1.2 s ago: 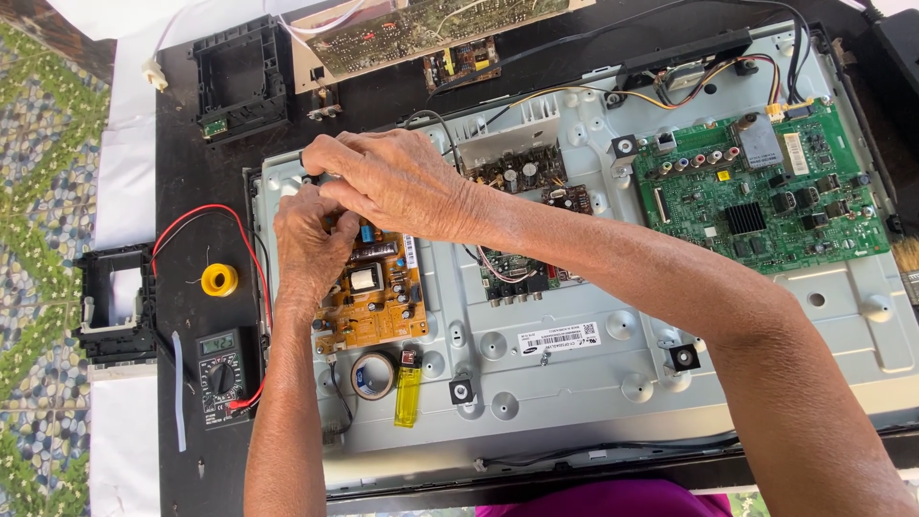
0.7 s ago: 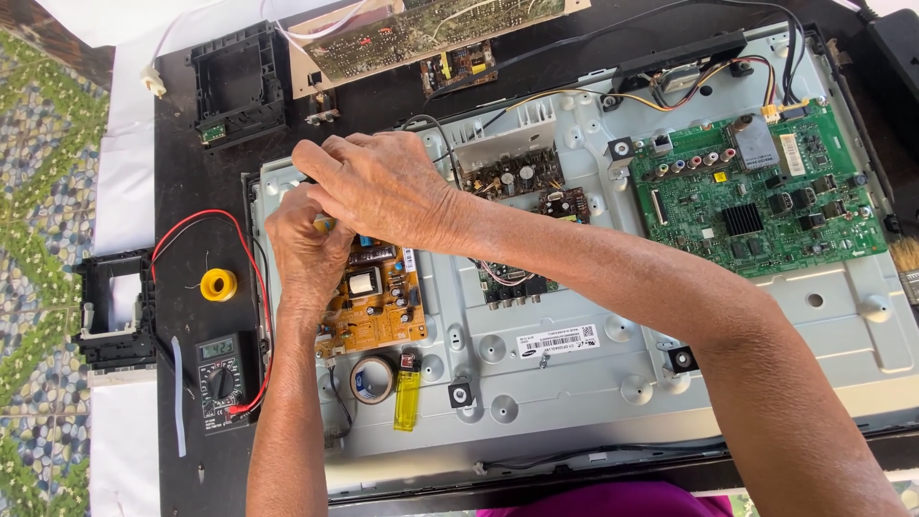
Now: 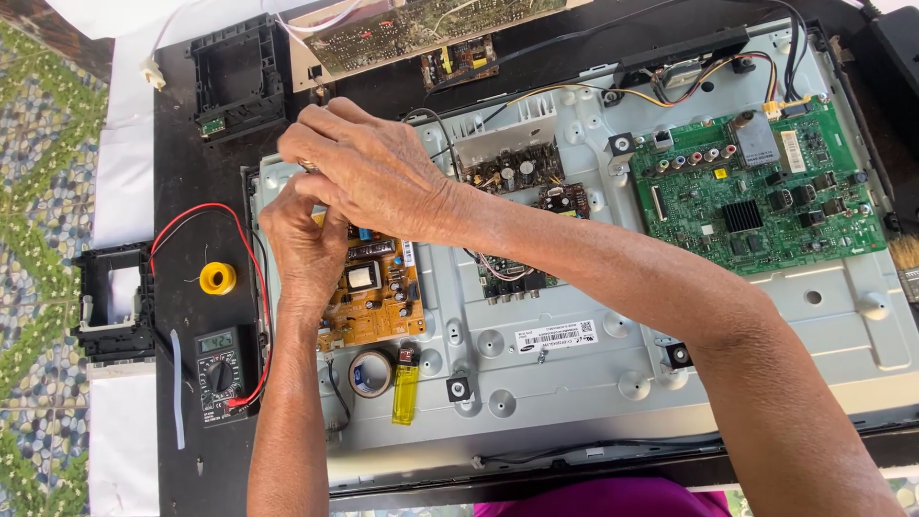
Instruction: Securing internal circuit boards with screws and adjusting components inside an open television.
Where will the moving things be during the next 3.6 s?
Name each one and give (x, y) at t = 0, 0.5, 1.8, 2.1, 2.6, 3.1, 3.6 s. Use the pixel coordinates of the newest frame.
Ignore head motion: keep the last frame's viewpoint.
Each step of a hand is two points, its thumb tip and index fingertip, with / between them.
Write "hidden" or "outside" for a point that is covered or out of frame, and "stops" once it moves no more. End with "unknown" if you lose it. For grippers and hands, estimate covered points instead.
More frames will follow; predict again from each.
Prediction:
screwdriver with a yellowish handle: (309, 169) (307, 168) hidden (310, 162) (330, 171) (313, 196) (330, 184)
left hand: (355, 186)/(351, 195) (348, 199)/(344, 192) (355, 198)/(331, 183) (371, 200)/(336, 189) (371, 192)/(341, 177) (360, 202)/(343, 201) (364, 205)/(348, 205)
right hand: (303, 176)/(291, 156) (302, 179)/(294, 159) (309, 166)/(320, 159) (309, 173)/(336, 160) (323, 181)/(335, 173) (322, 198)/(307, 183) (328, 198)/(330, 183)

